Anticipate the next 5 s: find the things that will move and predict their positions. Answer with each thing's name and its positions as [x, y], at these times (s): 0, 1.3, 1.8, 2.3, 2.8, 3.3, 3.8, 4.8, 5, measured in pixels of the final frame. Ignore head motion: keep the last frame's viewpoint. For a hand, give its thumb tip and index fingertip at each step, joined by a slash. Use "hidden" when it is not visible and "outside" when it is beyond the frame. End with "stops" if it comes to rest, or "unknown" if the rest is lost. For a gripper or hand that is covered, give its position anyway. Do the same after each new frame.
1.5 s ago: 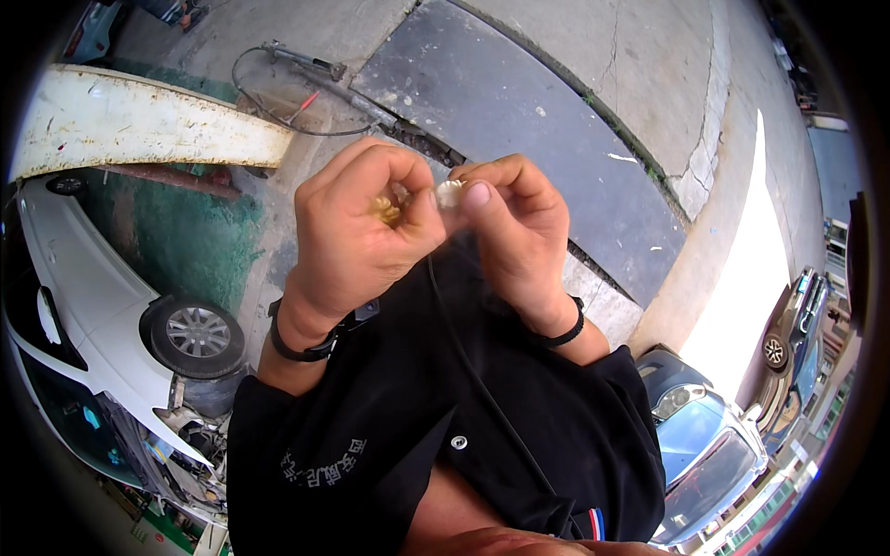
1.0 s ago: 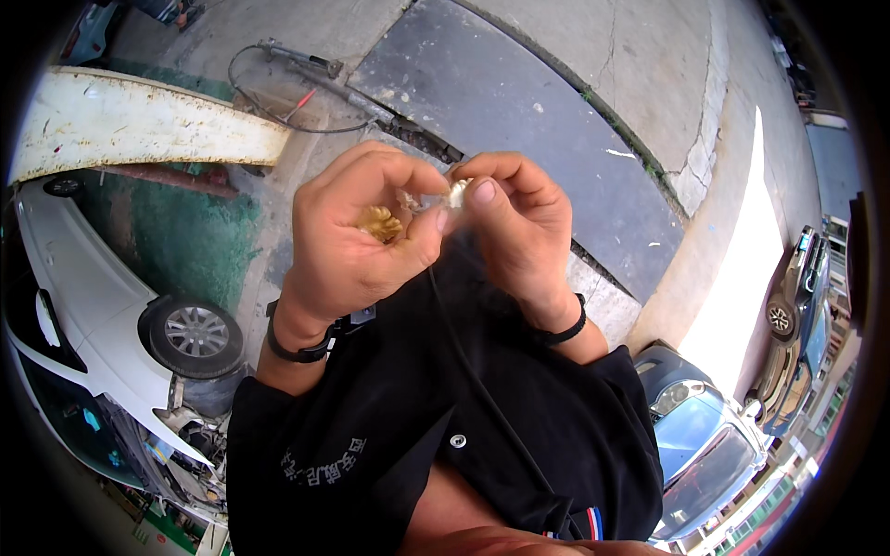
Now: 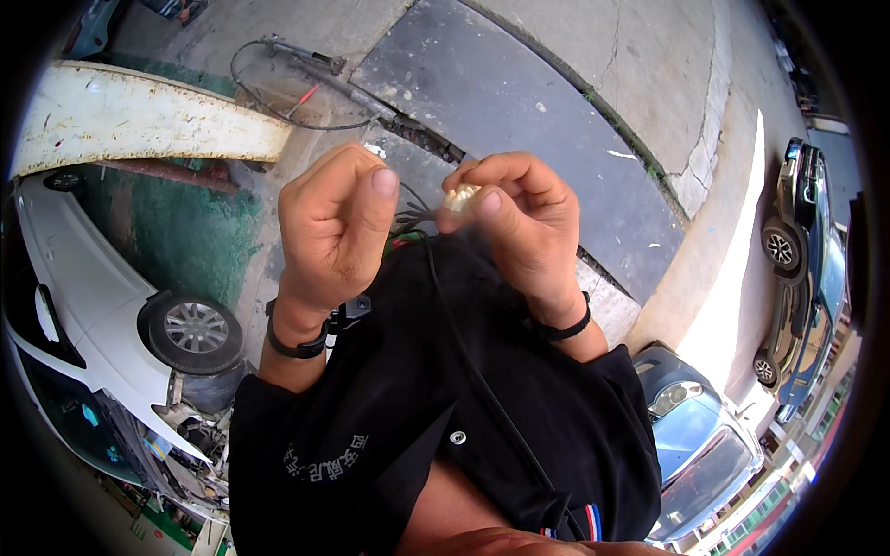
pale peeled walnut kernel piece: [462, 199] hidden [492, 245] [434, 239] [433, 202] [429, 214] [426, 212] [391, 205] [369, 211]
golden-skinned walnut kernel: hidden [364, 234] [357, 265] [354, 275] hidden hidden hidden hidden hidden
left hand: [394, 175]/[391, 183] [415, 214]/[405, 217] [425, 244]/[418, 205] [409, 246]/[401, 245] [410, 193]/[399, 193] [415, 199]/[401, 197] [412, 188]/[402, 190] [358, 172]/[346, 173] [327, 186]/[318, 189]
right hand: [481, 197]/[467, 178] [592, 524]/[560, 519] [529, 255]/[502, 227] [450, 252]/[447, 208] [425, 236]/[424, 184] [414, 232]/[423, 186] [417, 232]/[425, 185] [402, 226]/[388, 180] [379, 226]/[366, 188]

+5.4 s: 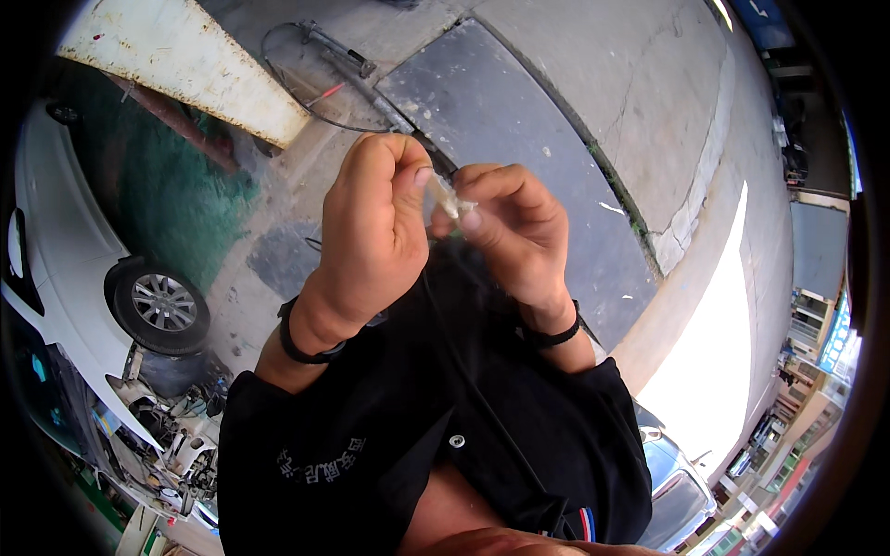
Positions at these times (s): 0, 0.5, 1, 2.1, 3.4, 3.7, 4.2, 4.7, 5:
pale peeled walnut kernel piece: [452, 203] [446, 200] [452, 210] [464, 257] hidden hidden hidden hidden hidden
golden-skinned walnut kernel: hidden hidden [361, 243] [379, 257] [492, 190] [543, 146] hidden hidden hidden
left hand: [419, 169]/[413, 168] [370, 162]/[368, 166] [416, 211]/[417, 197] [419, 238]/[412, 242] [519, 199]/[527, 185] [568, 156]/[565, 146] [601, 98]/[596, 100] [585, 20]/[589, 23] outside
right hand: [465, 219]/[465, 193] [453, 211]/[450, 188] [463, 215]/[473, 201] [469, 266]/[487, 245] [511, 168]/[504, 159] [567, 127]/[561, 119] [612, 78]/[609, 69] outside outside

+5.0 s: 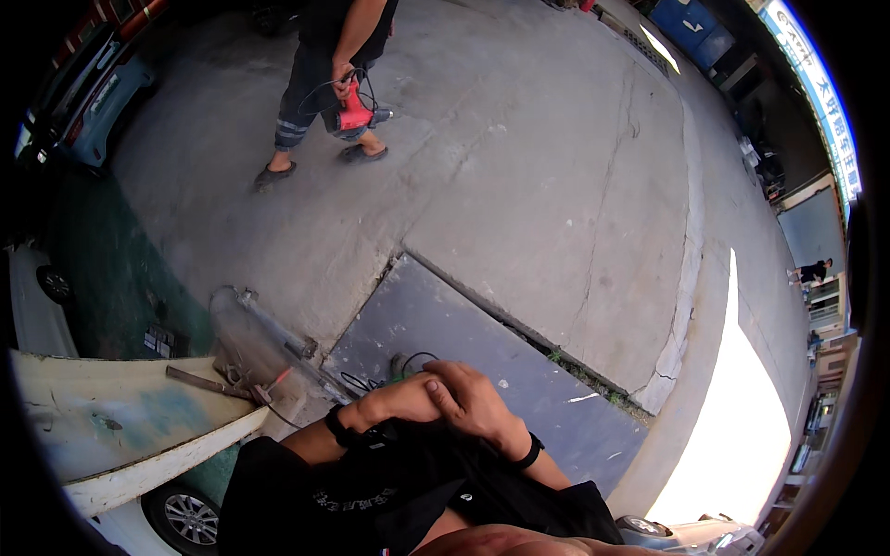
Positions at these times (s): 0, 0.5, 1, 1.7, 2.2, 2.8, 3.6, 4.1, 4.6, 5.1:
left hand: [452, 407]/[460, 398] [490, 285]/[494, 282] [557, 167]/[554, 169] [566, 89]/[565, 91] [566, 45]/[564, 46] [590, 34]/[589, 34] [585, 20]/[584, 22] [585, 7]/[586, 8] [599, 2]/[597, 5] outside
right hand: [431, 386]/[430, 366] [471, 263]/[460, 251] [558, 141]/[544, 143] [581, 71]/[580, 78] [586, 45]/[585, 47] [599, 23]/[600, 30] [611, 23]/[608, 21] [611, 26]/[608, 27] [604, 18]/[602, 21] [589, 4]/[586, 9]

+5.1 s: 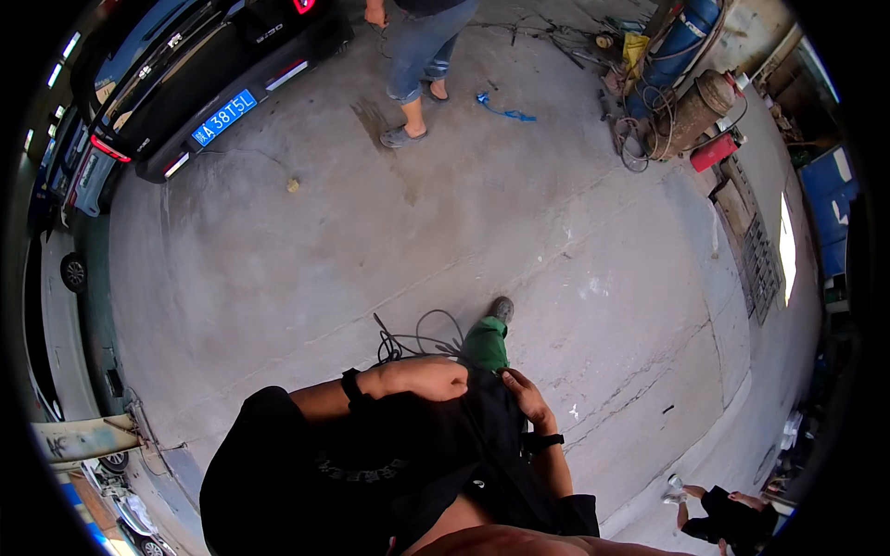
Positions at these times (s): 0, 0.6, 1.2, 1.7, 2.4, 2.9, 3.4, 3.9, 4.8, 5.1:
golden-skinned walnut kernel: hidden hidden hidden hidden hidden [545, 27] hidden hidden [565, 18] [571, 17]
left hand: [465, 390]/[457, 388] [542, 298]/[531, 304] [543, 195]/[532, 201] [545, 146]/[532, 153] [559, 93]/[554, 93] [543, 33]/[545, 20] outside outside [572, 17]/outside [577, 18]/[572, 7]
right hand: [505, 373]/[500, 371] [555, 291]/[543, 296] [560, 215]/[552, 221] [561, 164]/[551, 166] [560, 105]/[556, 108] [554, 65]/[554, 76] [590, 70]/[589, 77] [567, 9]/[559, 18] [571, 15]/[561, 26] [575, 14]/[570, 24]

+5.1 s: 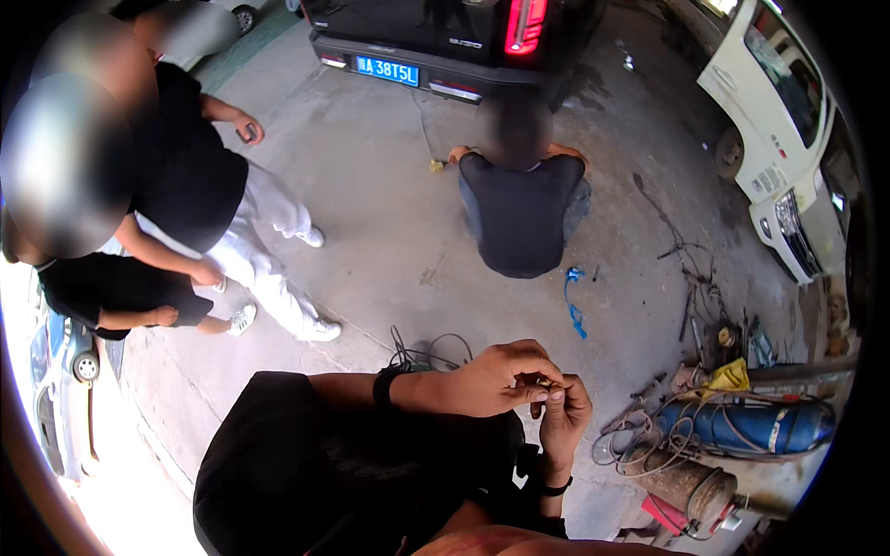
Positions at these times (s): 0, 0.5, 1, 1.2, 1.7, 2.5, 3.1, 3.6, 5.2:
golden-skinned walnut kernel: [548, 385] [548, 389] [571, 390] [572, 393] [573, 389] [560, 388] [543, 503] [554, 508] [581, 410]
golden-skinned walnut kernel piece: hidden hidden [550, 377] [547, 375] [540, 372] [524, 374] hidden hidden hidden
left hand: [544, 396]/[562, 381] [545, 388]/[560, 377] [552, 364]/[559, 365] [564, 375]/[574, 370] [559, 394]/[573, 375] [549, 389]/[563, 379] [508, 476]/[536, 462] [524, 493]/[537, 487] [569, 398]/[582, 391]
right hand: [555, 389]/[548, 384] [564, 387]/[555, 389] [588, 391]/[573, 377] [588, 396]/[576, 384] [583, 407]/[580, 388] [563, 400]/[570, 386] [580, 428]/[577, 399] [571, 408]/[560, 394] [565, 408]/[585, 395]

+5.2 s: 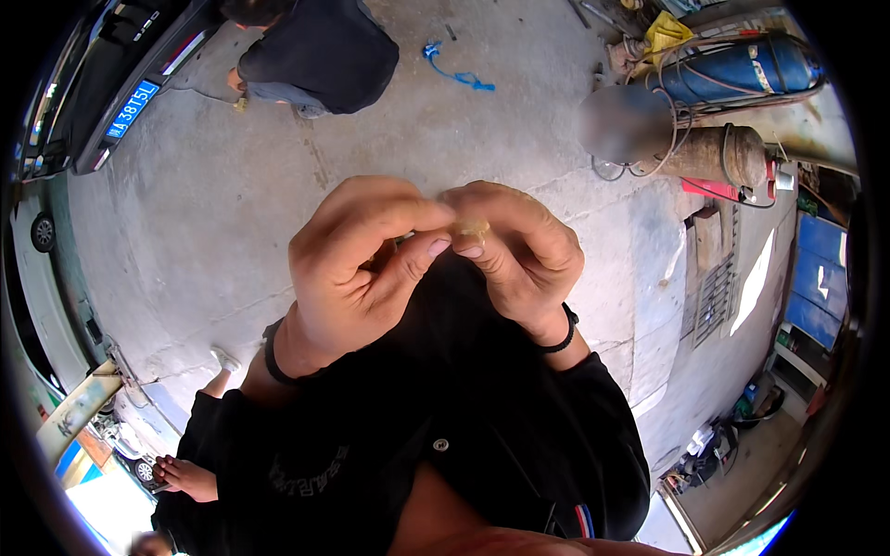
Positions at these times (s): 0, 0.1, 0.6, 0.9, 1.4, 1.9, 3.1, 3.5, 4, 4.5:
golden-skinned walnut kernel: [473, 229] [477, 228] [466, 221] [464, 223] [468, 224] [500, 213] [636, 159] [659, 81] [646, 20] outside
golden-skinned walnut kernel piece: hidden hidden hidden [392, 245] [395, 236] hidden hidden [607, 52] outside hidden
left hand: [439, 231]/[441, 211] [443, 228]/[445, 212] [448, 216]/[445, 209] [443, 215]/[434, 213] [448, 211]/[432, 208] [467, 196]/[456, 195] [607, 128]/[606, 120] [635, 71]/[642, 63] [637, 20]/[636, 10] outside
right hand: [451, 244]/[460, 204] [454, 235]/[469, 198] [461, 224]/[462, 191] [454, 234]/[457, 202] [461, 250]/[473, 204] [513, 229]/[517, 198] [643, 161]/[640, 146] [671, 93]/[665, 79] [651, 29]/[648, 19] [652, 7]/outside

